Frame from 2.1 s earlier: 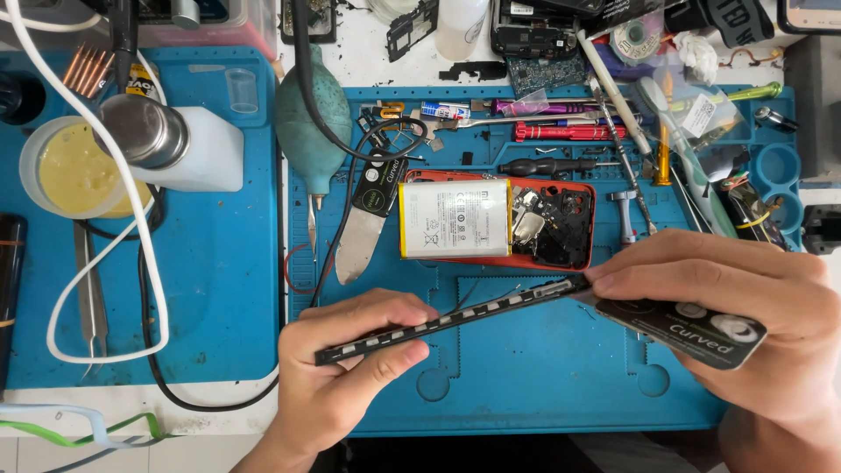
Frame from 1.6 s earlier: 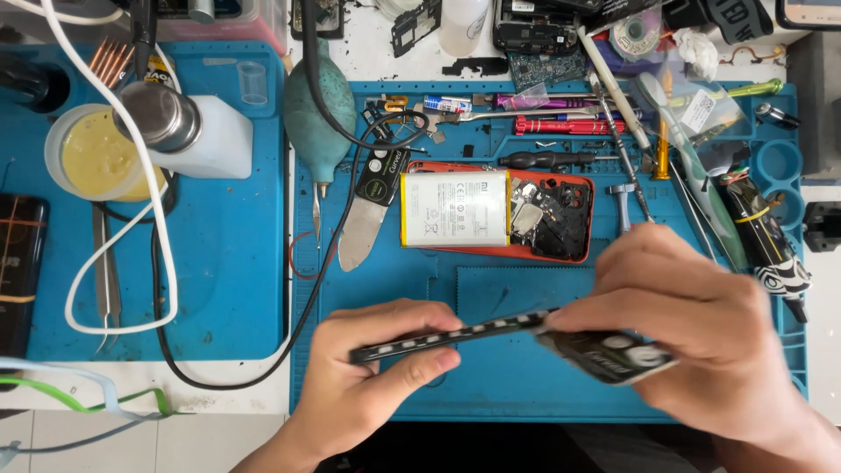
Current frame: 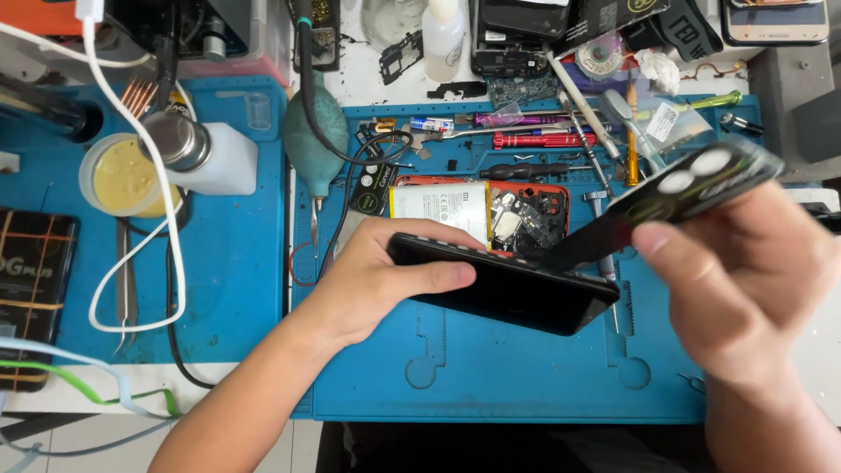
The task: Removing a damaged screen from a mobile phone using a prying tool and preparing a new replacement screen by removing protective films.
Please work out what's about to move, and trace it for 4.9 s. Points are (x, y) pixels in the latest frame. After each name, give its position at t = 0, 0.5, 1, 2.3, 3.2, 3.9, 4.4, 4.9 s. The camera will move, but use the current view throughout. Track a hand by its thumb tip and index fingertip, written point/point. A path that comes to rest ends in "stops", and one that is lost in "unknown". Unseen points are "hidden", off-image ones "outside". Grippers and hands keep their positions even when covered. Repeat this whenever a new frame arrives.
metal prying tool with black handle: (664, 201) (623, 179) (613, 162) stops
black and grey phone frame: (499, 263) (471, 214) (498, 227) (512, 304) (511, 306) (469, 284) (416, 235) (401, 228)
replacement phone screen with flex cable: (502, 286) (470, 254) (498, 227) (498, 305) (477, 308) (427, 287) hidden hidden
red protective film: hidden hidden hidden hidden (477, 308) (429, 301) hidden hidden
left hand: (474, 276)/(480, 246) (417, 229)/(431, 203) (415, 215)/(459, 211) (473, 326)/(498, 212) (455, 324)/(489, 209) (463, 370)/(469, 214) (366, 310)/(387, 148) (329, 284)/(362, 131)
right hand: (648, 228)/(654, 196) (638, 184)/(641, 136) (510, 331)/(487, 261) (527, 347)/(497, 228) (526, 350)/(501, 231) (512, 382)/(586, 152) (632, 278)/(662, 87) (499, 360)/(509, 213)

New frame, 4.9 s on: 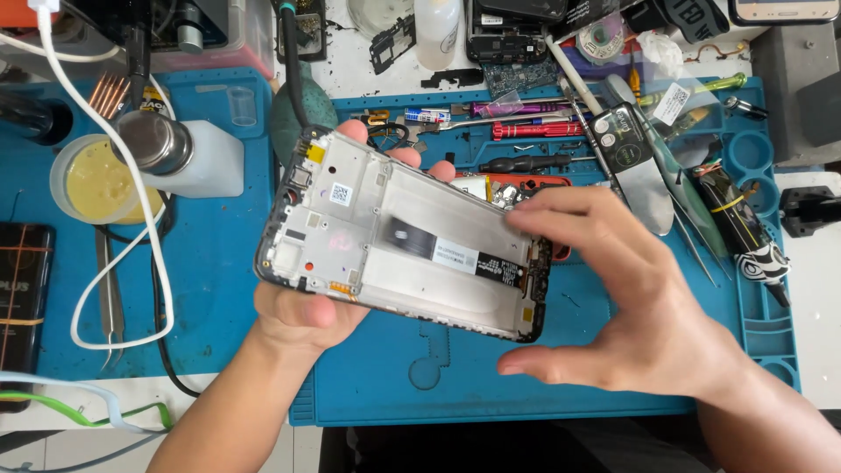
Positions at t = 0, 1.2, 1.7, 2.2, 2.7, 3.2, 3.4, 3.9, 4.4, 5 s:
black and grey phone frame: (405, 236) (445, 266) (487, 237) (709, 204) (684, 263) (623, 332) (617, 334) (616, 337) (652, 320) (658, 201)
replacement phone screen with flex cable: hidden (333, 243) (365, 237) (411, 212) (407, 180) (357, 211) (355, 205) (359, 202) (316, 185) (328, 171)
red protective film: hidden (333, 243) (365, 237) (411, 212) (407, 180) (357, 211) (355, 205) (359, 202) (316, 185) (328, 171)
left hand: (332, 304)/(359, 133) (360, 284)/(380, 159) (358, 311)/(357, 165) (346, 271)/(328, 120) (389, 250)/(387, 157) (468, 275)/(400, 148) (457, 274)/(391, 148) (443, 255)/(382, 139) (414, 236)/(353, 125) (437, 239)/(395, 139)
right hand: (511, 370)/(518, 216) (520, 343)/(520, 217) (535, 350)/(552, 204) (591, 309)/(592, 156) (592, 150)/(568, 99) (554, 283)/(527, 199) (490, 363)/(568, 221) (482, 336)/(575, 232) (547, 292)/(557, 176) (573, 272)/(607, 135)

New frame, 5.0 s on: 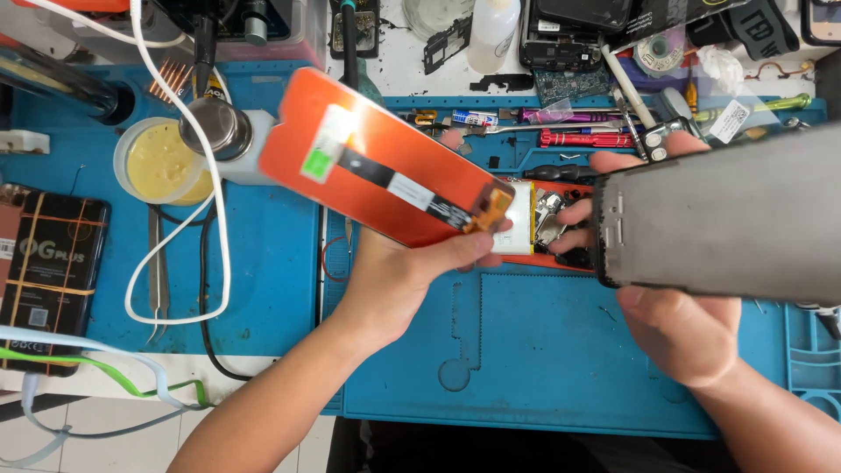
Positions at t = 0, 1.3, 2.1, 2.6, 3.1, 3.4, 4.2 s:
black and grey phone frame: (729, 217) (598, 178) (570, 174) stops
replacement phone screen with flex cable: (384, 164) (469, 214) (469, 207) (465, 203) (465, 205) (469, 209) (459, 204)
red protective film: (384, 164) (469, 214) (469, 207) (465, 203) (465, 205) (469, 209) (459, 204)
left hand: (490, 239)/(449, 137) (498, 285)/(545, 237) (487, 286)/(532, 250) (480, 285)/(535, 228) (476, 283)/(530, 229) (480, 289)/(534, 233) (504, 288)/(534, 258)
right hand: (632, 283)/(675, 146) (604, 243)/(629, 163) (581, 269)/(576, 223) (563, 317)/(544, 262) (561, 315)/(542, 261) (563, 324)/(543, 273) (549, 284)/(547, 272)

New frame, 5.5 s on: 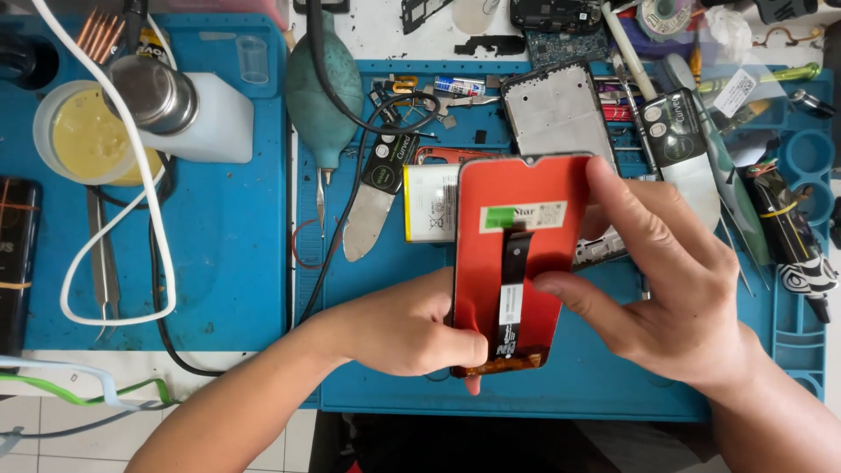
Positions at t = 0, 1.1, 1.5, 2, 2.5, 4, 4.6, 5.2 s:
replacement phone screen with flex cable: (515, 265) (516, 310) (509, 313) (514, 310) (518, 308) (500, 243) (412, 177) (351, 153)
red protective film: (515, 265) (516, 310) (509, 313) (514, 310) (518, 308) (568, 271) (500, 372) (524, 336)
left hand: (496, 350)/(526, 340) (493, 387)/(546, 351) (494, 387)/(540, 361) (506, 389)/(538, 359) (492, 355)/(565, 306) (509, 308)/(546, 271) (446, 245)/(467, 134) (437, 233)/(447, 215)
right hand: (543, 279)/(602, 171) (568, 256)/(584, 223) (563, 252)/(579, 225) (571, 249)/(583, 226) (615, 239)/(612, 224) (645, 275)/(641, 259) (659, 375)/(656, 385) (665, 437)/(644, 441)

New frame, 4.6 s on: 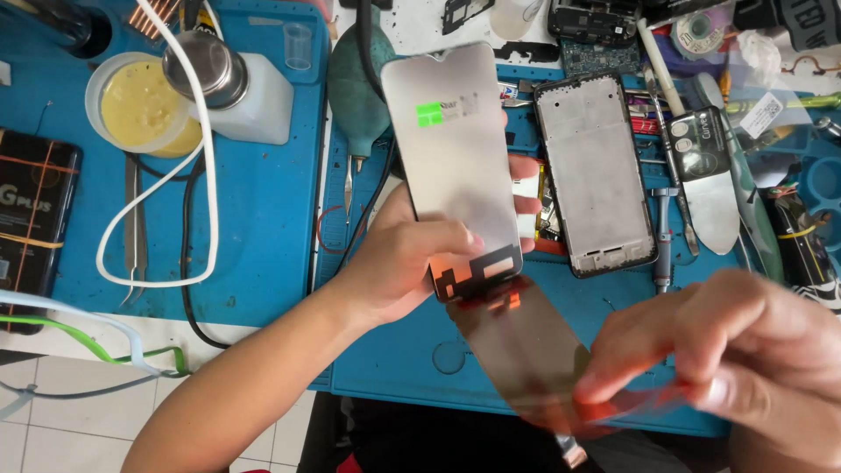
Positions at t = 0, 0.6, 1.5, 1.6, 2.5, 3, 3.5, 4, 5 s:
replacement phone screen with flex cable: (453, 171) (406, 142) (421, 158) (421, 155) (417, 161) (419, 157) (415, 157) (405, 165) (401, 174)
red protective film: (532, 361) (557, 330) (546, 333) (544, 333) (529, 333) (527, 333) (526, 328) (534, 333) (702, 261)
left hand: (483, 238)/(508, 134) (480, 224)/(491, 207) (498, 253)/(525, 162) (497, 251)/(526, 163) (501, 251)/(533, 177) (490, 244)/(515, 164) (485, 242)/(509, 162) (499, 253)/(546, 246) (493, 249)/(524, 251)
right hand: (693, 371)/(688, 381) (699, 427)/(668, 438) (566, 295)/(569, 251) (566, 292)/(563, 256) (568, 268)/(563, 275) (570, 280)/(566, 286) (581, 311)/(559, 299) (531, 297)/(562, 294) (755, 187)/(767, 149)

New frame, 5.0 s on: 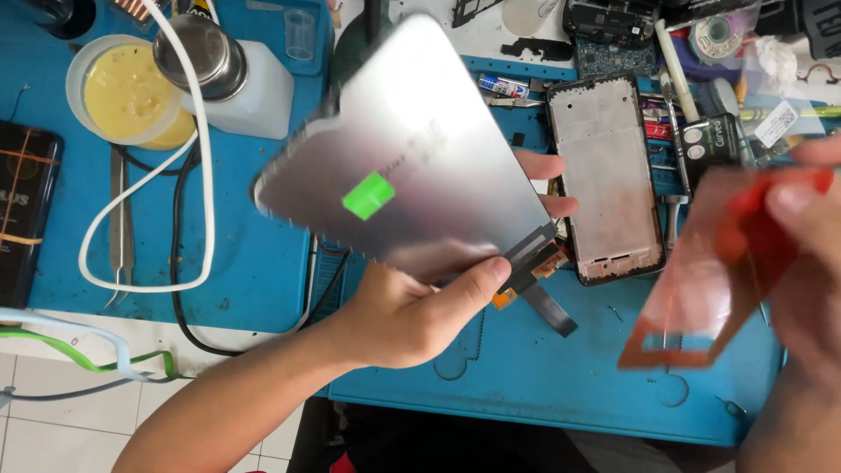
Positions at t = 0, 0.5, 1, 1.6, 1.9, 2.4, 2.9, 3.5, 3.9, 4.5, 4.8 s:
replacement phone screen with flex cable: (414, 177) (442, 220) (420, 172) (441, 170) (440, 168) (448, 174) (450, 177) (467, 179) (515, 138) (474, 106) (475, 104)
red protective film: (710, 269) (705, 223) (670, 204) (704, 181) (704, 181) (704, 181) (704, 181) (704, 181) (704, 181) (687, 183) (687, 185)
left hand: (511, 261)/(542, 263) (521, 271)/(579, 231) (518, 267)/(564, 243) (520, 274)/(556, 196) (522, 263)/(557, 191) (514, 253)/(538, 180) (510, 239)/(555, 198) (499, 215)/(556, 186) (568, 292)/(548, 250) (537, 256)/(517, 268) (536, 257)/(520, 263)
right hand: (770, 197)/(783, 158) (778, 160)/(787, 138) (688, 192)/(711, 181) (552, 295)/(531, 283) (556, 299)/(530, 298) (537, 286)/(530, 295) (543, 296)/(530, 299) (554, 286)/(549, 283) (578, 270)/(587, 277) (755, 173)/(822, 119) (734, 185)/(813, 130)

